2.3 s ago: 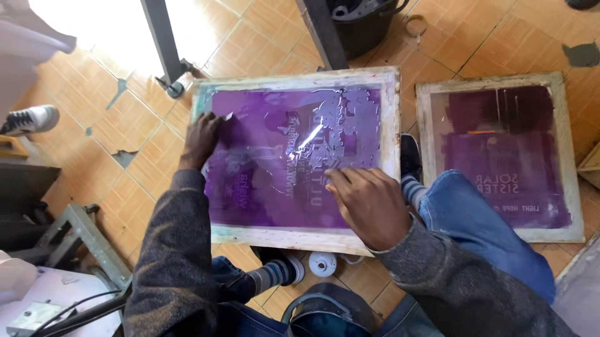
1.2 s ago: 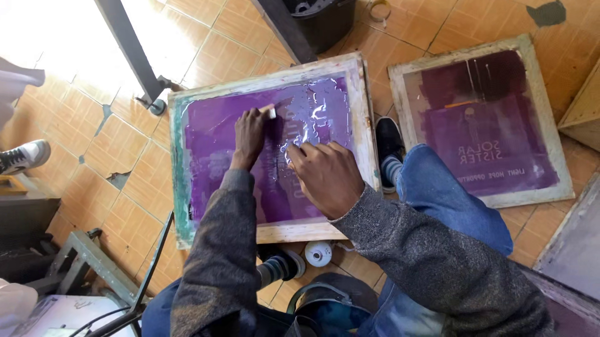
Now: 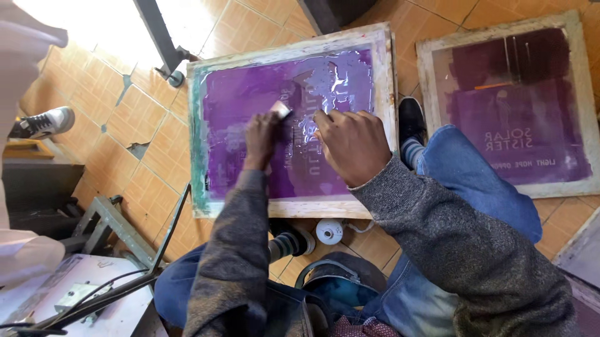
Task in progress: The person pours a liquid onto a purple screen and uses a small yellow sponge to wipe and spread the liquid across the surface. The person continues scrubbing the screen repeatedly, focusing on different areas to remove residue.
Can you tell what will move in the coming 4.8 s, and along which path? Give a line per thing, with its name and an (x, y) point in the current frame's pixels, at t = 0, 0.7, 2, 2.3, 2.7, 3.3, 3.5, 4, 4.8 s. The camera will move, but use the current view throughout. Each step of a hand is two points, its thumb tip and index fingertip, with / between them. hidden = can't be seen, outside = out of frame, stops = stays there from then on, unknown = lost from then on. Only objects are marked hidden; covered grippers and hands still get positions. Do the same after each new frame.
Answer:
small yellow sponge: (280, 110) (230, 139) (275, 148) (270, 147) (271, 151) (273, 145) (280, 152) (298, 177) (290, 140)
left hand: (272, 123)/(275, 118) (230, 150)/(231, 144) (272, 157)/(276, 147) (271, 158)/(274, 147) (272, 163)/(281, 145) (274, 151)/(281, 138) (279, 161)/(286, 148) (296, 187)/(304, 171) (294, 147)/(297, 137)
right hand: (320, 133)/(321, 127) (324, 139)/(325, 131) (322, 138)/(323, 132) (318, 140)/(320, 132) (316, 140)/(316, 132) (314, 140)/(314, 129) (318, 139)/(320, 131) (321, 132)/(321, 117) (329, 122)/(329, 112)

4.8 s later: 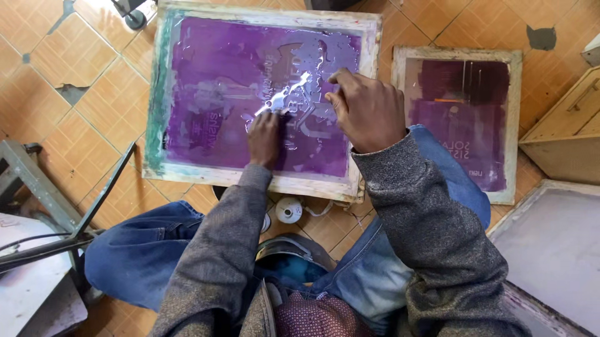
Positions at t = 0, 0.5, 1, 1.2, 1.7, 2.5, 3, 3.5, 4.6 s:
small yellow sponge: (273, 112) (323, 160) (281, 164) (295, 164) (304, 152) (296, 129) (310, 124) (313, 147) (318, 155)
left hand: (276, 120)/(280, 111) (321, 174)/(330, 160) (279, 179)/(282, 165) (299, 178)/(300, 167) (298, 159)/(303, 151) (269, 134)/(272, 116) (246, 124)/(244, 111) (253, 117)/(249, 99) (264, 118)/(261, 108)
right hand: (332, 95)/(334, 85) (331, 92)/(337, 81) (334, 95)/(336, 85) (330, 95)/(332, 84) (325, 104)/(326, 95) (317, 132)/(301, 118) (327, 136)/(311, 115) (320, 155)/(313, 138) (316, 162)/(314, 154)

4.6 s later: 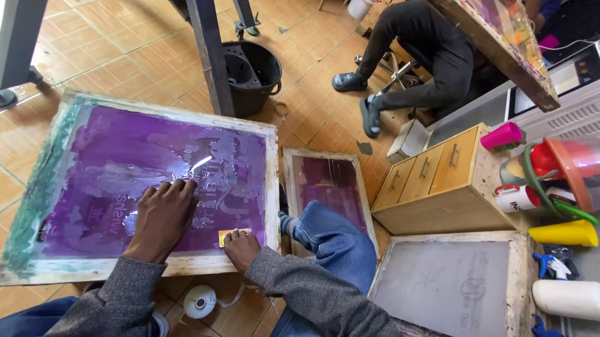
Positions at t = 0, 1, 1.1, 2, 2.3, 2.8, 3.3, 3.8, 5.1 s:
small yellow sponge: (233, 237) (232, 237) (232, 236) (231, 236) (246, 212) (226, 234) (232, 215) (233, 209) (230, 212)
left hand: (194, 201)/(191, 191) (187, 203)/(182, 195) (188, 202)/(183, 195) (187, 200)/(183, 195) (177, 201)/(172, 189) (169, 201)/(169, 192) (171, 203)/(170, 189) (178, 202)/(170, 197) (180, 201)/(178, 189)
right hand: (232, 244)/(230, 236) (230, 242)/(229, 234) (230, 243)/(229, 234) (234, 241)/(232, 236) (255, 221)/(239, 212) (229, 244)/(223, 232) (236, 225)/(229, 215) (240, 212)/(235, 202) (233, 218)/(230, 213)

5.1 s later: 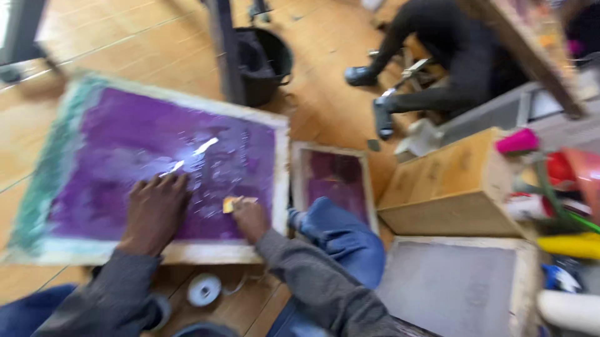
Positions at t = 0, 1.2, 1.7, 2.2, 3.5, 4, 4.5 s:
small yellow sponge: (237, 204) (244, 188) (231, 205) (205, 214) (220, 173) (237, 184) (242, 155)
left hand: (190, 192)/(188, 179) (188, 192)/(183, 179) (188, 191)/(183, 178) (191, 178)/(188, 163) (192, 187)/(195, 176) (184, 186)/(189, 179) (185, 185)/(189, 178)
right hand: (239, 210)/(236, 205) (242, 197)/(239, 187) (237, 209)/(236, 201) (204, 223)/(198, 211) (224, 179)/(220, 171) (241, 188)/(231, 182) (248, 159)/(244, 156)

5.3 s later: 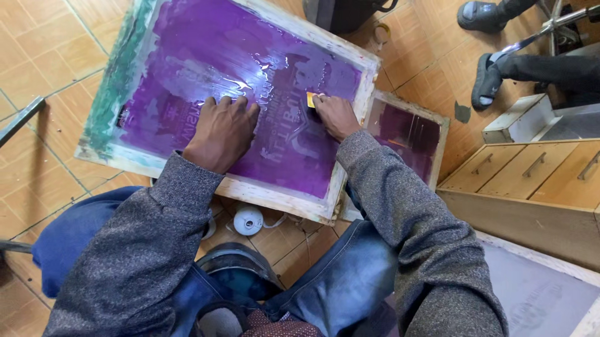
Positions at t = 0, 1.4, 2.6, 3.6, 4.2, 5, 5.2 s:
small yellow sponge: (316, 99) (295, 112) (352, 69) (293, 136) (288, 173) (266, 178) (262, 178)
left hand: (249, 130)/(252, 115) (249, 132)/(252, 114) (245, 122)/(252, 113) (233, 130)/(237, 110) stops
right hand: (322, 106)/(318, 102) (297, 123)/(290, 111) (354, 83)/(351, 77) (303, 144)/(292, 140) (295, 185)/(287, 173) (267, 192)/(259, 180) (271, 190)/(259, 174)

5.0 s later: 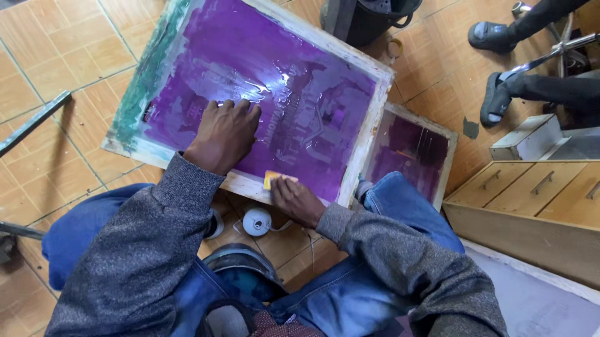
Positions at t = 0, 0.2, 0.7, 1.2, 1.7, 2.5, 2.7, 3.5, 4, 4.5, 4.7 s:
small yellow sponge: (278, 181) (274, 181) (275, 181) (281, 180) (297, 165) (298, 125) (290, 138) (285, 69) (339, 82) (365, 78) (333, 83)
left hand: (251, 137)/(253, 113) (252, 135)/(254, 113) (253, 135)/(256, 113) (271, 143)/(281, 127) (275, 140)/(288, 126) (266, 122)/(273, 111) (262, 118)/(266, 107) (271, 122)/(274, 105) (265, 123)/(270, 109) (259, 123)/(265, 107) (258, 124)/(262, 107)
right hand: (278, 195)/(271, 182) (282, 193)/(272, 177) (279, 199)/(265, 185) (282, 196)/(269, 183) (298, 180)/(291, 166) (297, 135)/(292, 123) (290, 152)/(277, 143) (284, 80)/(284, 68) (339, 95)/(340, 81) (366, 86)/(362, 79) (343, 98)/(335, 87)

